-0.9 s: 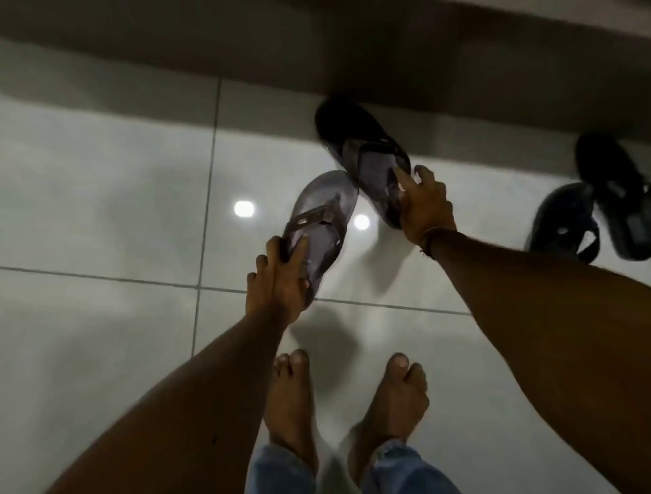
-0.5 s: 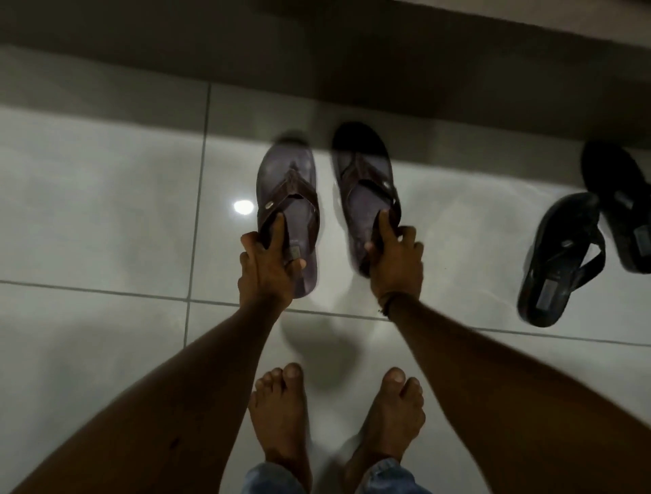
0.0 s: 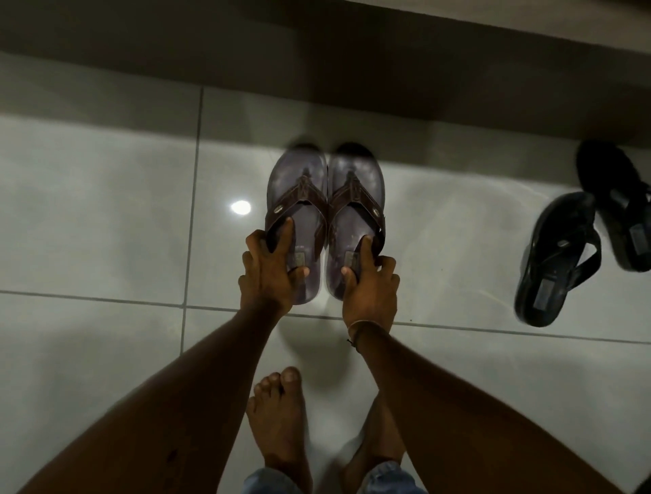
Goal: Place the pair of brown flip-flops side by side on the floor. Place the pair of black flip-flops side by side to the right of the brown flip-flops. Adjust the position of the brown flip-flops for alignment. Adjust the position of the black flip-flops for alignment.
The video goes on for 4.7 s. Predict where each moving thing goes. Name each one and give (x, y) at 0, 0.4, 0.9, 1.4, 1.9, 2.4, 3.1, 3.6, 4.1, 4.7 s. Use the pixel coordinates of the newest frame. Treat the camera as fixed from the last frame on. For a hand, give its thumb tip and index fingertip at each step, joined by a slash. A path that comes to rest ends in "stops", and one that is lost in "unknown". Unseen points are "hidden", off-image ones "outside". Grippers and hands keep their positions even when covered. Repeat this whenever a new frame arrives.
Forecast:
brown flip-flop: (356, 219) (357, 224) (357, 224) (357, 224) (357, 224) (355, 226) (351, 238) (356, 240) stops
black flip-flop: (556, 259) (556, 259) (574, 258) (583, 232) (574, 235) (574, 235) (574, 235) (574, 235) (578, 237) (558, 253)
black flip-flop: (617, 205) (617, 205) (615, 204) (627, 232) (625, 235) (625, 235) (625, 235) (625, 235) (631, 237) (610, 255)
left hand: (311, 270)/(286, 220) (372, 320)/(359, 294) (559, 308)/(564, 266) (588, 294)/(584, 241) (489, 324)/(473, 304) (303, 289)/(290, 249) (293, 300)/(285, 254) (341, 313)/(331, 279) (581, 296)/(573, 262) (560, 308)/(559, 264)
right hand: (345, 267)/(369, 236) (485, 328)/(493, 299) (644, 250)/(644, 222) (618, 278)/(632, 254) (517, 329)/(514, 306) (363, 279)/(371, 248) (355, 294)/(363, 258) (446, 325)/(462, 296) (650, 290)/(650, 266) (612, 301)/(623, 271)

